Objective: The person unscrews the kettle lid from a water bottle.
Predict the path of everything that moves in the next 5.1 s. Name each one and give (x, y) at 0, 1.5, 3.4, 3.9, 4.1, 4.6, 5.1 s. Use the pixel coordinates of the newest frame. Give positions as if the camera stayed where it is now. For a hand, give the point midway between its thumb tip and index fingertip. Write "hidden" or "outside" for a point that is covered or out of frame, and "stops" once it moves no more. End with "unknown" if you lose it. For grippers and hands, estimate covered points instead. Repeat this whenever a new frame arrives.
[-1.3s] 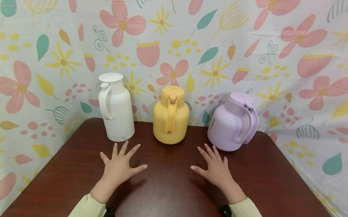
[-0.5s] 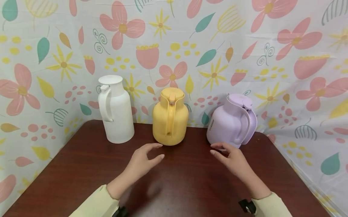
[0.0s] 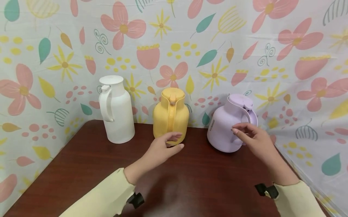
purple thermos kettle: (229, 127) (230, 127) (232, 127) (232, 129) (231, 130) (229, 133) (226, 136)
purple kettle lid: (240, 101) (240, 101) (241, 101) (240, 103) (240, 104) (238, 106) (236, 109)
left hand: (189, 140) (224, 117) (227, 119) (224, 122) (224, 123) (221, 126) (219, 128)
right hand: (238, 130) (262, 114) unknown

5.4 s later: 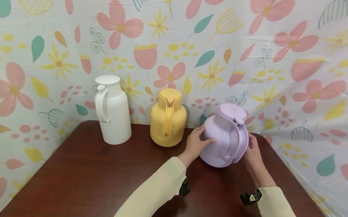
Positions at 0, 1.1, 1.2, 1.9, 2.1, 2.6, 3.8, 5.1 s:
purple thermos kettle: (222, 139) (217, 147) (216, 147) (205, 154) (203, 156) (194, 161) (177, 163) (166, 164)
purple kettle lid: (233, 112) (227, 118) (226, 119) (216, 124) (214, 125) (203, 129) (181, 129) (169, 129)
left hand: (215, 132) (209, 140) (208, 141) (196, 145) (193, 147) (182, 151) (163, 153) (150, 154)
right hand: (247, 135) (242, 142) (242, 143) (232, 150) (230, 152) (222, 156) (204, 156) (193, 155)

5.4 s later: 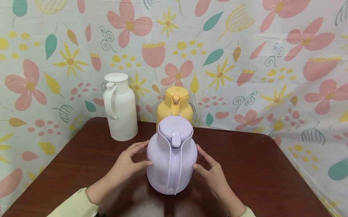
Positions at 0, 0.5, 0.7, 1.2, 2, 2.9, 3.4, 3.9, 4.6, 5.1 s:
left hand: (157, 150) (161, 142) (177, 153) (187, 163) (183, 164) stops
right hand: (199, 154) (199, 155) (199, 155) (199, 155) (194, 129) (181, 129) (181, 129) (182, 129) (191, 125) (186, 124)

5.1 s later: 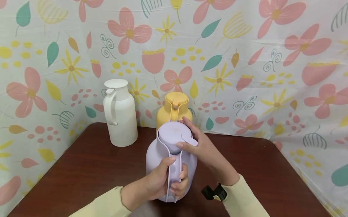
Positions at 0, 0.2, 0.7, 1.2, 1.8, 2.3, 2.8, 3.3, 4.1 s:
right hand: (185, 129) (185, 129) (186, 129) (188, 125) (186, 129) (179, 133) (180, 133) (185, 126) (179, 132)

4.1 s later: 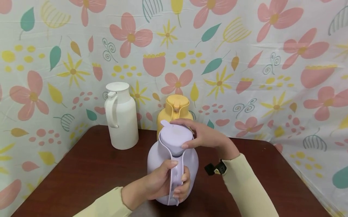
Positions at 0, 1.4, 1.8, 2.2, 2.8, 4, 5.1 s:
right hand: (181, 134) (182, 132) (181, 134) (181, 134) (186, 127) (182, 132) (182, 132)

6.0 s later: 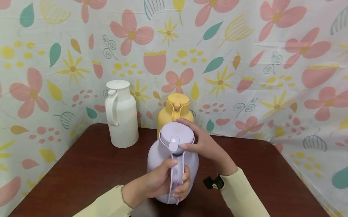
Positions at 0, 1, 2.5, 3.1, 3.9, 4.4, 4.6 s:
right hand: (183, 132) (184, 132) (188, 132) (187, 132) (189, 131) (194, 124) (194, 124)

